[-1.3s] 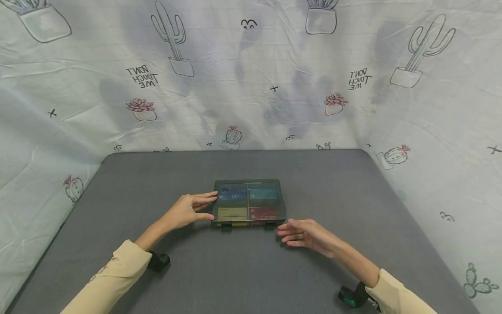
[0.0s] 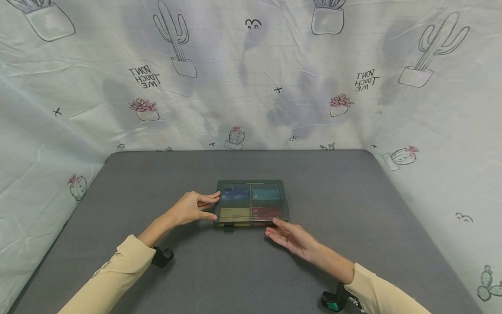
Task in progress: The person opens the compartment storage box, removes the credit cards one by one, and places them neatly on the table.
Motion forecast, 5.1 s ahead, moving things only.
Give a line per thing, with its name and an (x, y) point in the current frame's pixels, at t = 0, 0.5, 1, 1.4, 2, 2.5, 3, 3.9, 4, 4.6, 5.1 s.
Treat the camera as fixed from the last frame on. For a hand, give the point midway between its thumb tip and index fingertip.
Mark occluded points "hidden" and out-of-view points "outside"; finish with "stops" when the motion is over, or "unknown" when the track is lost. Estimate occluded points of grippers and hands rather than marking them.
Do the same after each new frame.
right hand: (272, 223) (272, 227) (274, 226) (274, 223) (277, 222) (274, 233) (258, 246) (229, 227) (228, 227) (225, 240) (234, 241)

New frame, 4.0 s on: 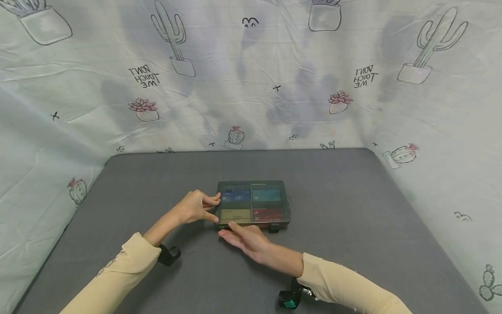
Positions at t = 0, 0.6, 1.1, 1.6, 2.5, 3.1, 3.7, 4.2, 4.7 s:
right hand: (225, 226) (222, 239) (231, 240) (266, 235) (279, 218) (277, 213) (279, 210) (279, 203) (281, 172)

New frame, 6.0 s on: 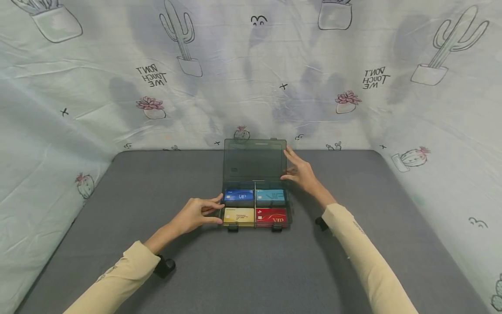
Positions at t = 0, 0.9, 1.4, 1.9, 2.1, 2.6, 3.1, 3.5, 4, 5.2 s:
right hand: (280, 165) (279, 172) (280, 173) (281, 171) (286, 170) (289, 180) (287, 198) (285, 211) (287, 214) (279, 216)

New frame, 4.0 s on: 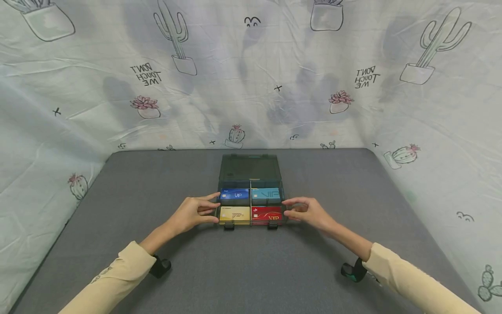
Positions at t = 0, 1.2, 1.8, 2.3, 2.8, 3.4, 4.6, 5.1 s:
red VIP card: (267, 215) (267, 215) (265, 216) (265, 215) (266, 215) (273, 209) (299, 196) (314, 194)
right hand: (282, 211) (275, 213) (276, 221) (275, 216) (277, 211) (278, 203) (305, 198) (319, 195)

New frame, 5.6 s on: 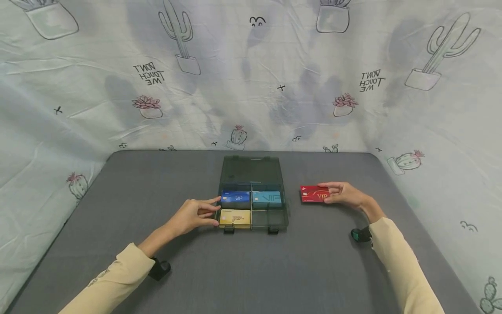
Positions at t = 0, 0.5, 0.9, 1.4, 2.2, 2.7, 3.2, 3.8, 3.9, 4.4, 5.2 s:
red VIP card: (315, 194) (312, 182) (310, 175) (304, 170) stops
right hand: (321, 194) (318, 183) (315, 176) (309, 170) (306, 169) (307, 171) (305, 173) (308, 173) (307, 172) (313, 165) (298, 185)

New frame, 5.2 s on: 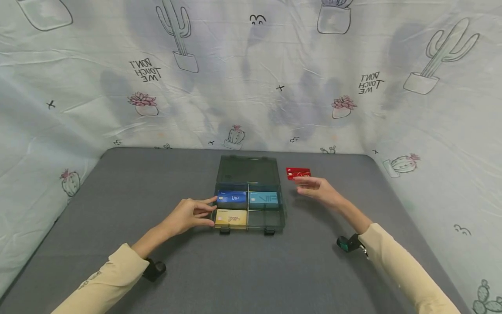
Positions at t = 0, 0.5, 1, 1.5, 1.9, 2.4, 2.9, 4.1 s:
right hand: (295, 186) (283, 200) (276, 198) (273, 195) (274, 202) (273, 203) (274, 202) (271, 195)

